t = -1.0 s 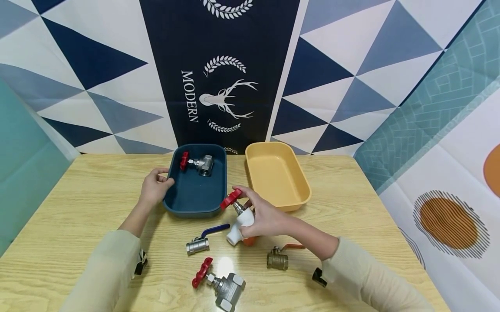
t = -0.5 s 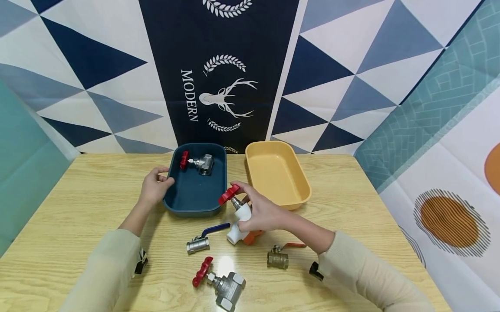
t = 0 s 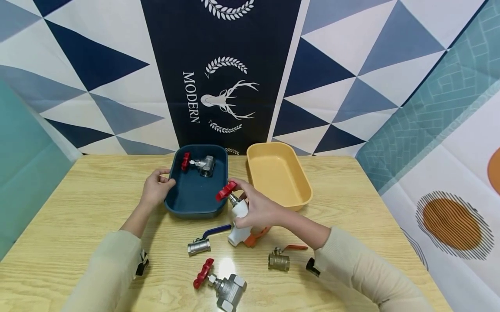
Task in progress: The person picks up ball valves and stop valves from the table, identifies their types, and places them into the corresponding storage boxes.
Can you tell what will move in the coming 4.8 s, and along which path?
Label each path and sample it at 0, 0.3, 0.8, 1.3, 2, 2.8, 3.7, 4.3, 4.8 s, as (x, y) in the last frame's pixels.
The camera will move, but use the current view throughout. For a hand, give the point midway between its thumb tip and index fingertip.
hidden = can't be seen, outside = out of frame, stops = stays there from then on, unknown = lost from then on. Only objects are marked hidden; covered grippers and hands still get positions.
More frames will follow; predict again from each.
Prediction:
white plastic stop valve with red handwheel: (238, 206) (238, 203) (234, 199) (230, 195) (226, 190) (219, 183) (212, 183) (209, 183) (205, 182)
right hand: (239, 199) (239, 196) (234, 192) (231, 189) (226, 182) (222, 176) (214, 175) (211, 175) (208, 176)

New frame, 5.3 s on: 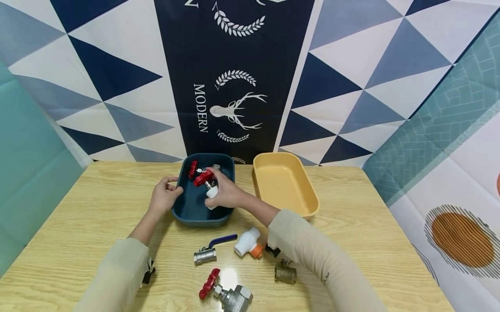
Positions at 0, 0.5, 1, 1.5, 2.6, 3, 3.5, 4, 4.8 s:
right hand: (214, 184) (211, 185) (209, 184) (208, 184) (204, 184) (204, 183) (205, 184) (205, 187) (204, 188)

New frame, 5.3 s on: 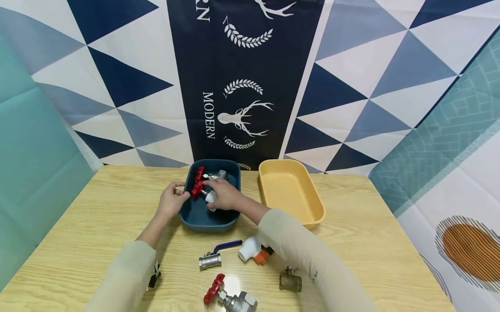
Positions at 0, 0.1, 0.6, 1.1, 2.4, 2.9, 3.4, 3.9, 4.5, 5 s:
right hand: (212, 194) (213, 194) (218, 195) (224, 195) (230, 206) (233, 214) (234, 226) (235, 237) (233, 254) (231, 266)

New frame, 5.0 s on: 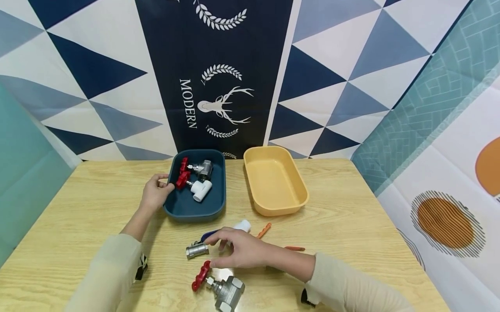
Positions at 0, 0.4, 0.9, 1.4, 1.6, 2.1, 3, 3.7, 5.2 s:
large steel stop valve with red handwheel: (220, 288) (220, 288) (220, 288) (220, 288) (220, 288) (219, 286) (219, 285) (220, 272) (223, 242)
right hand: (215, 254) (214, 266) (214, 275) (213, 278) (213, 277) (212, 277) (214, 277) (215, 263) (220, 232)

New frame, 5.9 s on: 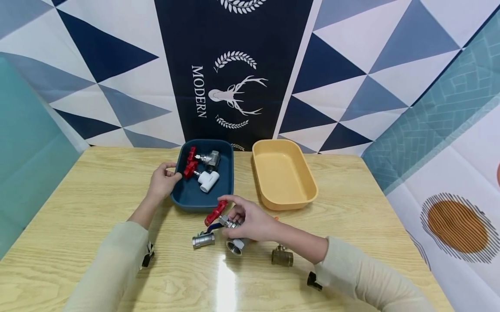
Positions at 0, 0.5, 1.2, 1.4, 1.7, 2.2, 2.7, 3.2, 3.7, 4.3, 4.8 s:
large steel stop valve with red handwheel: (230, 226) (232, 222) (226, 218) (226, 216) (226, 213) (225, 209) (223, 204) (220, 197) (217, 192) (213, 186) (210, 184)
right hand: (228, 215) (229, 210) (223, 207) (223, 205) (223, 202) (223, 196) (222, 192) (219, 185) (216, 182) (213, 176) (211, 172)

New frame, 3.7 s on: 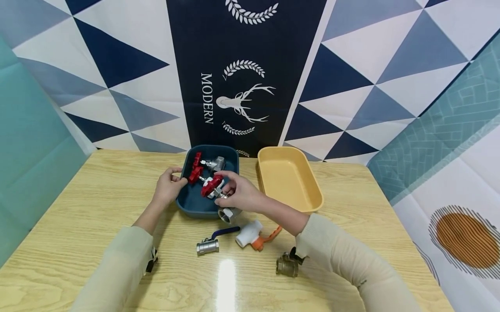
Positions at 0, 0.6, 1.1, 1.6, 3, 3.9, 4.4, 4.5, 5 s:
large steel stop valve with red handwheel: (223, 198) (219, 192) (216, 190) (217, 187) (210, 190) (208, 194) stops
right hand: (223, 187) (219, 182) (217, 178) (219, 175) (208, 181) (205, 187) (204, 189) stops

